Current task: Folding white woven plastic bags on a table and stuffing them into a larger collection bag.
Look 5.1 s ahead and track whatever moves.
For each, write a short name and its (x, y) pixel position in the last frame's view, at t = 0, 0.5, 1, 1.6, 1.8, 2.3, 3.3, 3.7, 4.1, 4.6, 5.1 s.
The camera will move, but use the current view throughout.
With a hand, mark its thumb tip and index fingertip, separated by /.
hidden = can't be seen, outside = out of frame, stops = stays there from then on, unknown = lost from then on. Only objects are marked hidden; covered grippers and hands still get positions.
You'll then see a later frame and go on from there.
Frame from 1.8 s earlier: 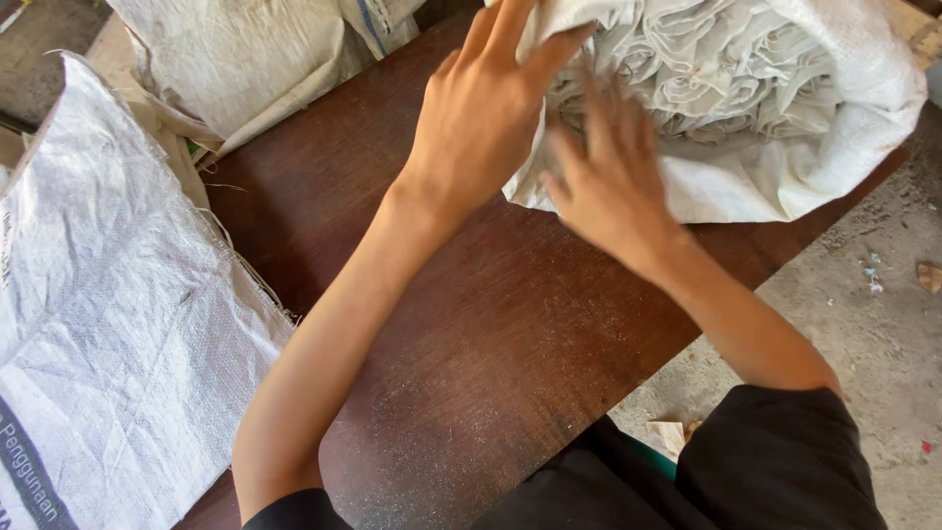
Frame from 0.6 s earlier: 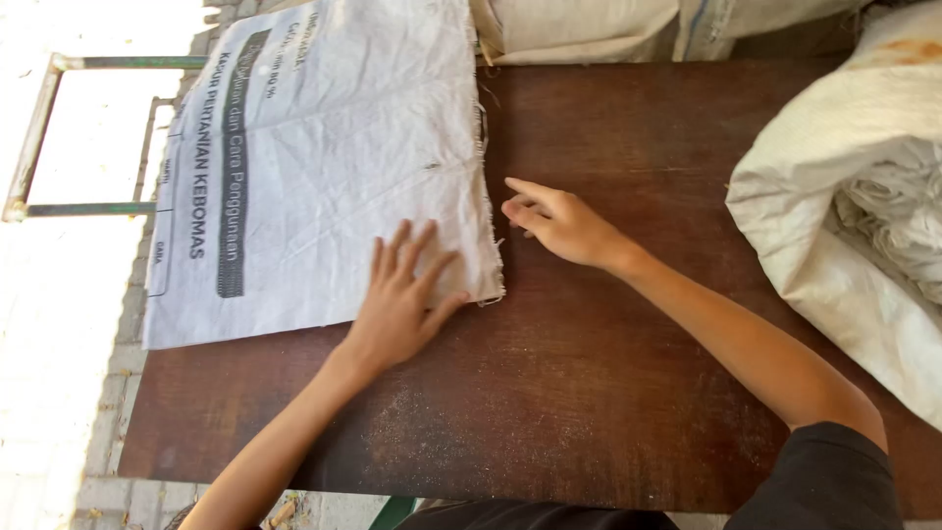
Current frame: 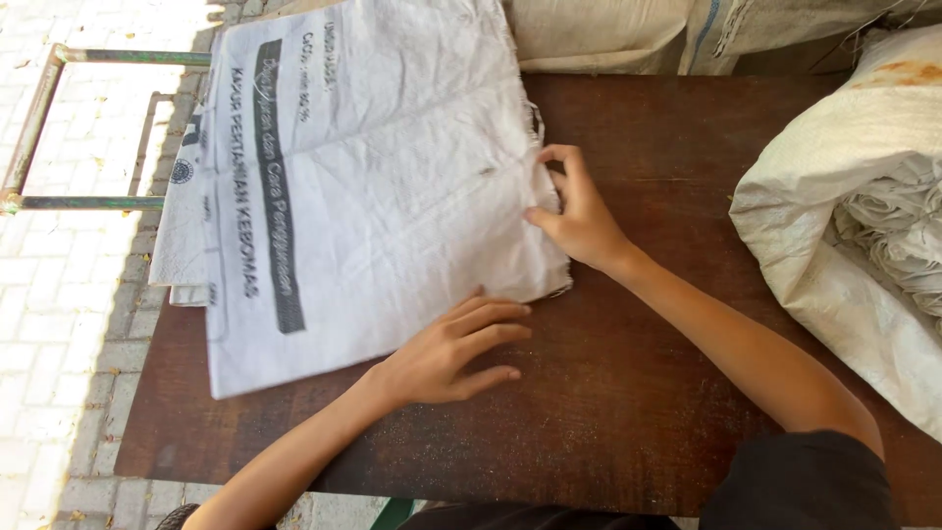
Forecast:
white woven sack with black text and table: (375, 191) (508, 280) (500, 286) (537, 287) (549, 258) (545, 240) (510, 182) (509, 191) (524, 265) (578, 289) (607, 267)
left hand: (515, 376)/(523, 329) (342, 276)/(390, 259) (329, 301)/(386, 274) (327, 294)/(379, 263) (349, 318)/(387, 238) (368, 297)/(376, 223) (343, 226)/(333, 265) (361, 241)/(330, 212) (355, 190)/(320, 153) (496, 137)/(454, 95) (530, 81)/(531, 85)
right hand: (528, 218)/(537, 163) (748, 335)/(695, 312) (651, 235)/(612, 241) (635, 264)/(610, 252) (638, 243)/(616, 234) (657, 202)/(636, 205) (657, 189)/(648, 193) (628, 233)/(638, 202) (630, 320)/(626, 304) (647, 283)/(654, 229) (696, 252)/(717, 204)

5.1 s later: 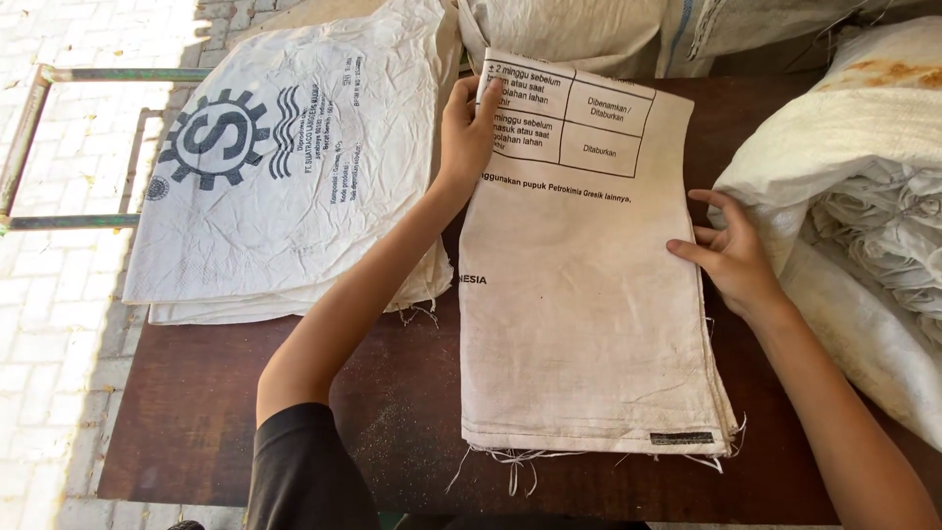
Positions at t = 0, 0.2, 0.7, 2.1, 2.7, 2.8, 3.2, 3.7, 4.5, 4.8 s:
white woven sack with black text and table: (584, 265) (593, 252) (595, 267) (577, 231) (562, 210) (562, 211) (584, 241) (571, 229) (570, 227) (555, 240)
left hand: (496, 84)/(500, 87) (486, 75)/(496, 89) (596, 302)/(584, 232) (518, 368)/(534, 329) (485, 320)/(523, 302) (498, 331)/(540, 314) (511, 346)/(544, 315) (507, 335)/(522, 316) (531, 346)/(534, 301) (528, 336)/(510, 308)
right hand: (674, 245)/(693, 196) (680, 236)/(688, 207) (675, 225)/(672, 218) (583, 361)/(560, 334) (599, 319)/(562, 301) (597, 323)/(566, 302) (574, 355)/(570, 331) (564, 360)/(563, 306) (560, 334)/(586, 328) (544, 351)/(562, 309)

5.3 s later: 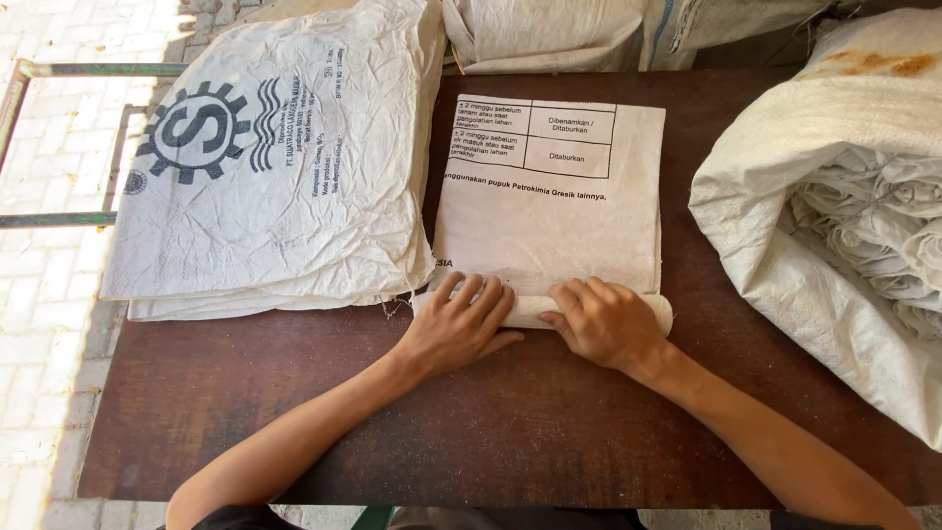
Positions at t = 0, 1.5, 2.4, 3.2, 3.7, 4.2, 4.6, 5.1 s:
white woven sack with black text and table: (548, 221) (555, 224) (541, 223) (543, 218) (544, 217) (547, 222) (550, 222) (552, 241)
left hand: (520, 335)/(499, 287) (506, 323)/(507, 269) (504, 329)/(513, 281) (493, 325)/(520, 285) (515, 329)/(526, 273) (515, 335)/(517, 276) (494, 317)/(524, 281) (515, 340)/(549, 297)
right hand: (542, 317)/(559, 296) (554, 334)/(582, 284) (571, 315)/(592, 281) (575, 277)/(597, 288) (574, 283)/(589, 271) (559, 290)/(597, 281) (568, 291)/(593, 275) (555, 299)/(593, 291)

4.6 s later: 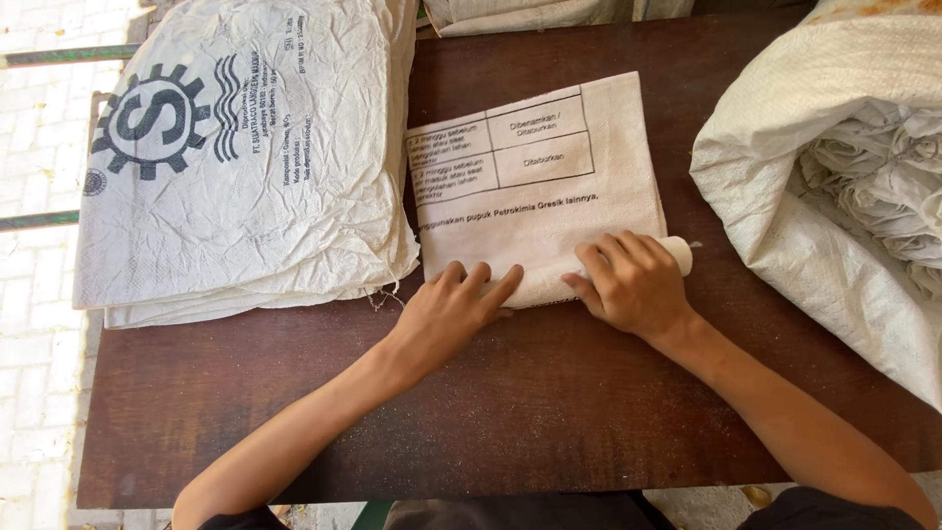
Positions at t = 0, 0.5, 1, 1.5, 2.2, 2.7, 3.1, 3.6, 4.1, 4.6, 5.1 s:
white woven sack with black text and table: (540, 206) (543, 225) (533, 225) (540, 230) (543, 233) (548, 249) (541, 250) stops
left hand: (487, 307)/(516, 268) (509, 329)/(542, 285) (493, 307)/(523, 269) (508, 323)/(516, 268) (506, 324)/(519, 273) (531, 328)/(512, 275) (531, 323)/(504, 276) (527, 319)/(509, 267) (529, 308)/(504, 263) (526, 316)/(516, 260) (514, 310)/(512, 266)
right hand: (561, 277)/(587, 259) (549, 286)/(588, 275) (535, 315)/(566, 259) (539, 318)/(567, 272) (543, 321)/(567, 272) (544, 325)/(564, 282) (541, 335)/(550, 274) (539, 322)/(555, 271) (538, 332)/(548, 268) (540, 310)/(552, 260) (540, 321)/(551, 263)

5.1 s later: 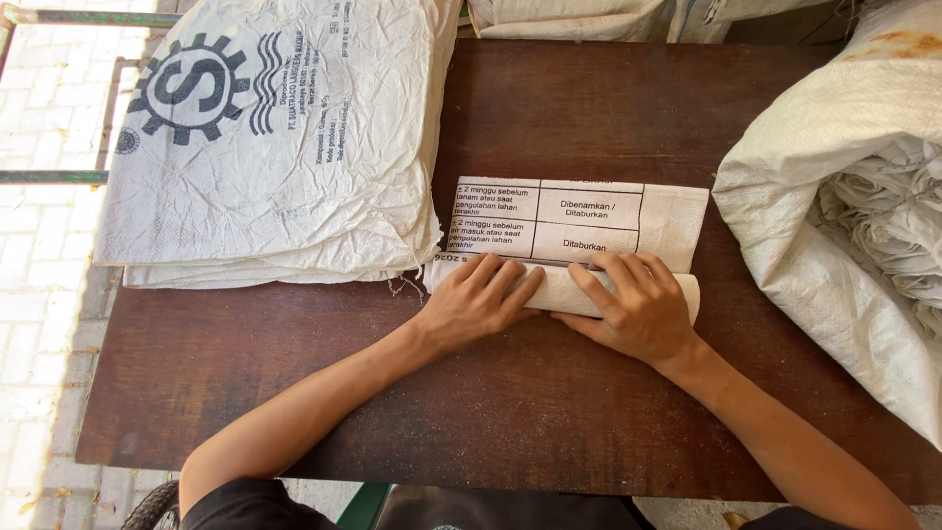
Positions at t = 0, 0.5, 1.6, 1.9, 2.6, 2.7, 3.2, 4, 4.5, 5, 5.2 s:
white woven sack with black text and table: (570, 258) (574, 269) (567, 267) (575, 277) (575, 300) (575, 298) (570, 297) (571, 294) (576, 306) stops
left hand: (531, 308)/(536, 264) (538, 343)/(547, 266) (535, 306)/(523, 263) (539, 322)/(537, 263) (538, 344)/(531, 270) (537, 343)/(528, 272) (530, 334)/(514, 266) (539, 335)/(548, 283) (541, 309)/(535, 283) (540, 298)/(527, 280) (545, 319)/(538, 278)
right hand: (557, 322)/(575, 265) (571, 314)/(574, 276) (561, 312)/(555, 276) (574, 299)/(565, 272) (569, 314)/(564, 281) (563, 333)/(559, 278) (549, 334)/(559, 274) (560, 309)/(570, 277) (561, 319)/(575, 288) (556, 350)/(564, 273) (557, 347)/(562, 275)

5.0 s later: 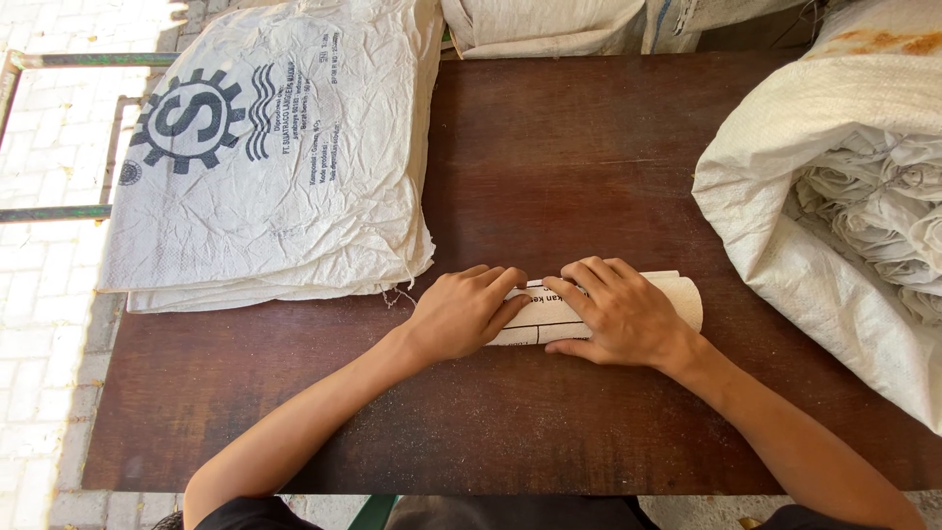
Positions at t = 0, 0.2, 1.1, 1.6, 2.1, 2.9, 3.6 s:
left hand: (527, 301)/(514, 285) (533, 322)/(525, 283) (530, 347)/(528, 289) (531, 353)/(535, 282) (525, 344)/(536, 269) (535, 326)/(509, 268) (530, 330)/(531, 277)
right hand: (546, 352)/(550, 278) (546, 350)/(549, 280) (548, 338)/(552, 278) (552, 315)/(548, 279) (550, 348)/(554, 282) (551, 308)/(561, 276) (548, 310)/(558, 275)

